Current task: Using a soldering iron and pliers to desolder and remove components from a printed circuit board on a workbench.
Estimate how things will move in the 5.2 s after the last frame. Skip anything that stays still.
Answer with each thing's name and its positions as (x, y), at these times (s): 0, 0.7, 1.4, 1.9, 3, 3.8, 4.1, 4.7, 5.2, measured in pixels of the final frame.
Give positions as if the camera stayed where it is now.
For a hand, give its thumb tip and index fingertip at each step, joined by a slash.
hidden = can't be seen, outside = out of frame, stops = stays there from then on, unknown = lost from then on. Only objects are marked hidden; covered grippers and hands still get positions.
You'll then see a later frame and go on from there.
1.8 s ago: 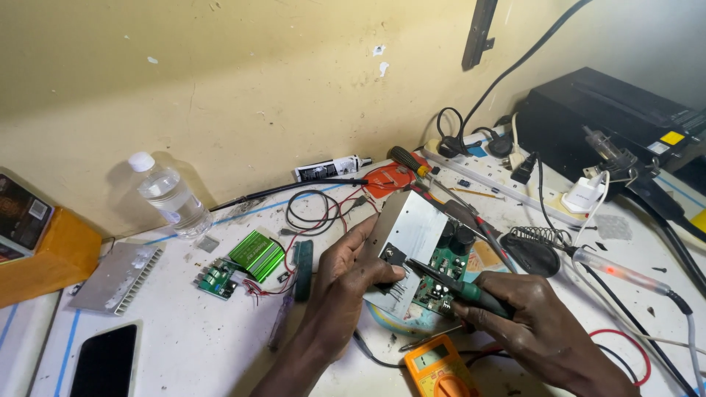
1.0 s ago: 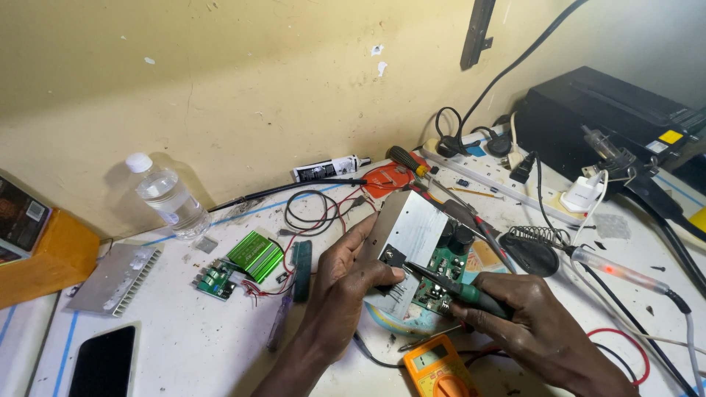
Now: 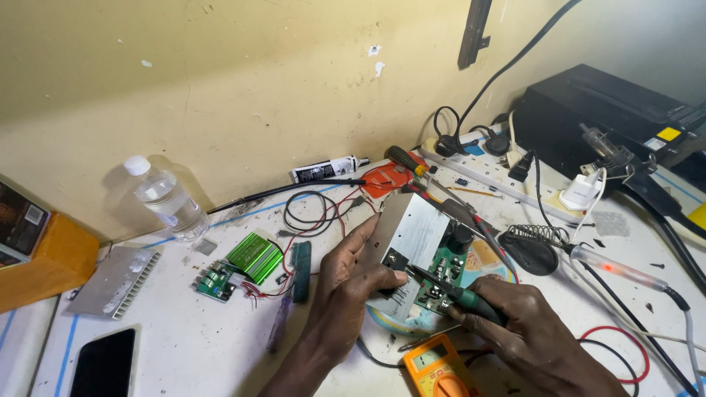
silver heatsink with black transistors: (405, 255) (405, 255) (412, 259) (406, 254) (368, 234) (349, 238) (343, 238) (339, 219) (322, 220)
large green circuit board: (442, 270) (442, 270) (442, 270) (442, 270) (442, 270) (409, 269) (400, 269) (400, 233) (447, 219)
green-handled pliers: (459, 294) (459, 299) (464, 305) (462, 304) (490, 292) (546, 326) stops
left hand: (400, 274)/(387, 210) (398, 274)/(389, 211) (403, 281)/(396, 219) (399, 273)/(395, 211) (369, 256)/(353, 200) (339, 238)/(343, 227) (334, 238)/(337, 235) (311, 226)/(320, 218) (313, 225)/(334, 223)
right hand: (459, 314)/(462, 318) (462, 315)/(466, 323) (470, 323)/(460, 321) (464, 320)/(450, 322) (486, 310)/(475, 288) (420, 311)/(438, 263) (414, 310)/(425, 267) (422, 299)/(440, 249) (495, 250)/(479, 250)

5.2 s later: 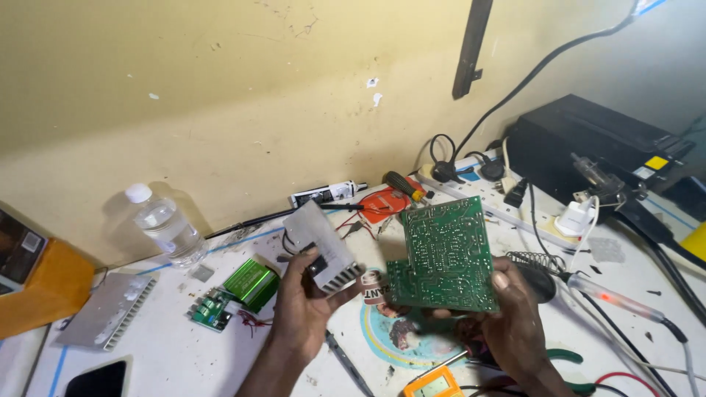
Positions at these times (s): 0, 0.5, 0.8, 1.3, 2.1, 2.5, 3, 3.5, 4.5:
silver heatsink with black transistors: (322, 247) (333, 266) (331, 265) (328, 255) stops
large green circuit board: (445, 257) (446, 255) (457, 264) (407, 290) (440, 301) (391, 317) (387, 315) (389, 313) (395, 306)
soldering iron with translucent handle: (600, 293) (600, 293) (600, 293) (600, 293) (656, 331) (528, 323) (512, 318) (512, 318) (506, 321)
left hand: (313, 253)/(333, 250) (332, 263)/(335, 281) (312, 256)/(305, 259) (385, 272)/(382, 288) (397, 279)/(396, 290) (373, 281)/(349, 256) (374, 283)/(348, 256) (376, 284)/(350, 261) (379, 278)/(354, 254)
right hand: (493, 278)/(477, 278) (492, 274)/(463, 267) (499, 290)/(471, 281) (557, 308)/(530, 310) (673, 323)/(661, 330) (520, 333)/(521, 310) (463, 378)/(488, 323) (490, 352)/(495, 324) (490, 330)/(498, 305)

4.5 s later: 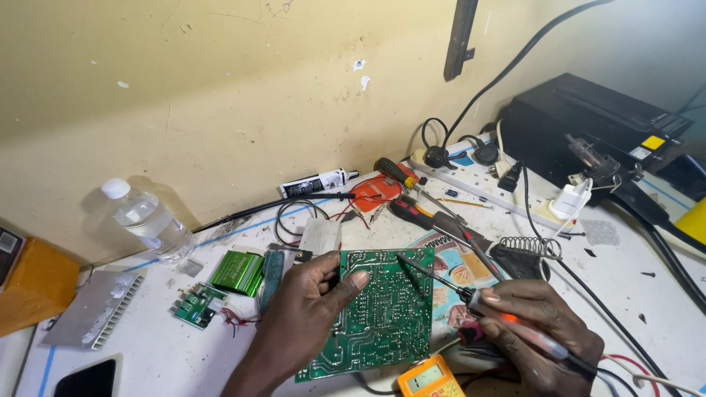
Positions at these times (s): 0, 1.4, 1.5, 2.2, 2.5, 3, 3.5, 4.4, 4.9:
large green circuit board: (376, 311) (402, 285) (401, 285) (409, 289) (399, 287) (396, 288) (435, 262) (433, 273) (442, 241)
soldering iron with translucent handle: (499, 313) (505, 306) (504, 306) (600, 314) outside (591, 273) stops
left hand: (366, 273)/(342, 247) (373, 267)/(353, 297) (373, 267)/(363, 293) (378, 267)/(361, 297) (368, 264)/(349, 298) (365, 264)/(348, 297) (348, 256)/(367, 240) (310, 260)/(298, 250) (296, 251)/(314, 227)
right hand: (482, 323)/(489, 297) (497, 316)/(503, 287) (495, 315)/(502, 286) (589, 307)/(616, 304) outside (576, 284)/(560, 288) (439, 290)/(421, 319) (467, 296)/(443, 228) (473, 274)/(474, 233)

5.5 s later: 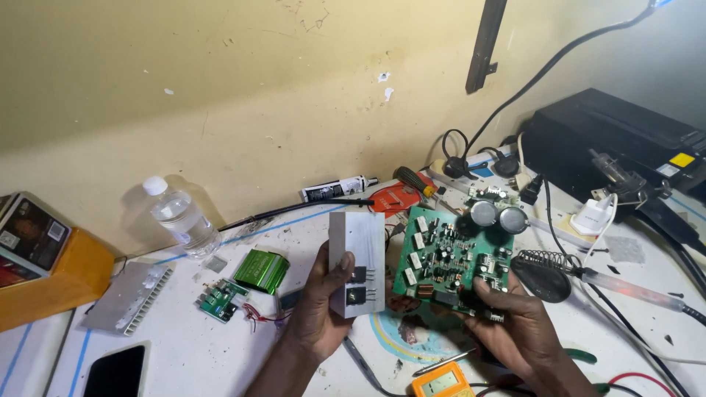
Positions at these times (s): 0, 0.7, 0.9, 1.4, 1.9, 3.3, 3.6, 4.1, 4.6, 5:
silver heatsink with black transistors: (357, 264) (360, 271) (361, 270) (360, 271) (344, 266) (372, 275) (369, 276) (373, 278) (385, 283) (383, 283)
large green circuit board: (457, 257) (448, 266) (445, 266) (440, 271) (439, 272) (426, 279) stops
left hand: (351, 259)/(355, 233) (365, 256)/(364, 238) (365, 255)/(364, 238) (367, 258)/(363, 243) (346, 254)/(346, 241) (392, 287)/(367, 247) (388, 285)/(365, 247) (391, 288)/(372, 254) (405, 297)/(380, 256) (403, 297)/(379, 257)
right hand: (479, 289)/(484, 251) (471, 297)/(490, 257) (468, 298)/(475, 249) (461, 302)/(476, 248) (456, 285)/(458, 241) (400, 313)/(403, 309) (405, 310)/(400, 300) (406, 309)/(403, 305) (409, 305)/(409, 303) (410, 302)/(407, 297)

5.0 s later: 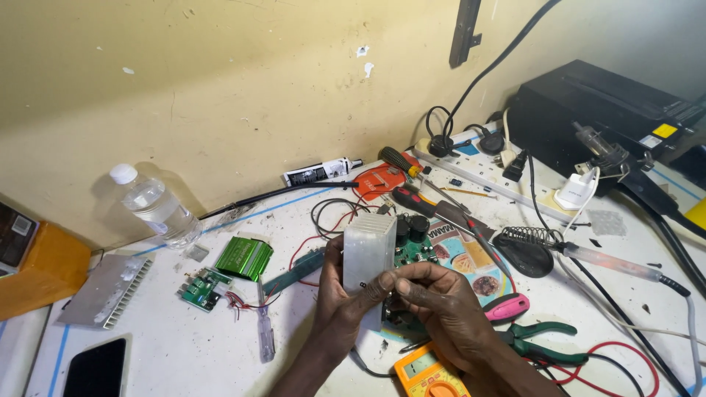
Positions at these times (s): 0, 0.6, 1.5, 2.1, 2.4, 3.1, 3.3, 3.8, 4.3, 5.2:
silver heatsink with black transistors: (370, 265) (331, 255) (336, 250) (340, 254) (337, 254) (338, 255) stops
large green circuit board: (415, 258) (400, 272) (417, 241) (421, 243) (419, 245) (421, 250) stops
left hand: (389, 278)/(365, 238) (337, 233)/(332, 233) (335, 232)/(336, 224) (344, 236)/(338, 229) (344, 235)/(333, 229) (349, 240)/(330, 219) (353, 243)/(330, 219) stops
right hand: (398, 283)/(396, 278) (410, 278)/(446, 264) (433, 254)/(461, 223) (435, 262)/(461, 226) (435, 263)/(464, 225) (428, 273)/(468, 227) (429, 274)/(472, 233) (432, 274)/(474, 230) (432, 275)/(479, 232) (433, 274)/(479, 234)

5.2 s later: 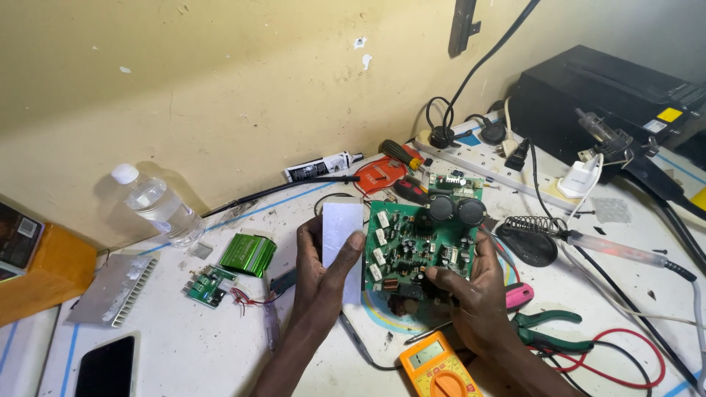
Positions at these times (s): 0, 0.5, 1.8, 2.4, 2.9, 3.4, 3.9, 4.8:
left hand: (355, 239)/(333, 217) (366, 244)/(340, 216) (359, 242)/(345, 223) (358, 243)/(341, 227) (359, 245)/(340, 225) (358, 242)/(345, 230) (361, 254)/(344, 232) (361, 255)/(361, 245)
right hand: (433, 267)/(480, 226) (439, 268)/(482, 232) (438, 269)/(461, 218) (435, 274)/(457, 220) (434, 275)/(473, 228) (435, 275)/(464, 221) (438, 271)/(443, 225) (434, 254)/(454, 222)

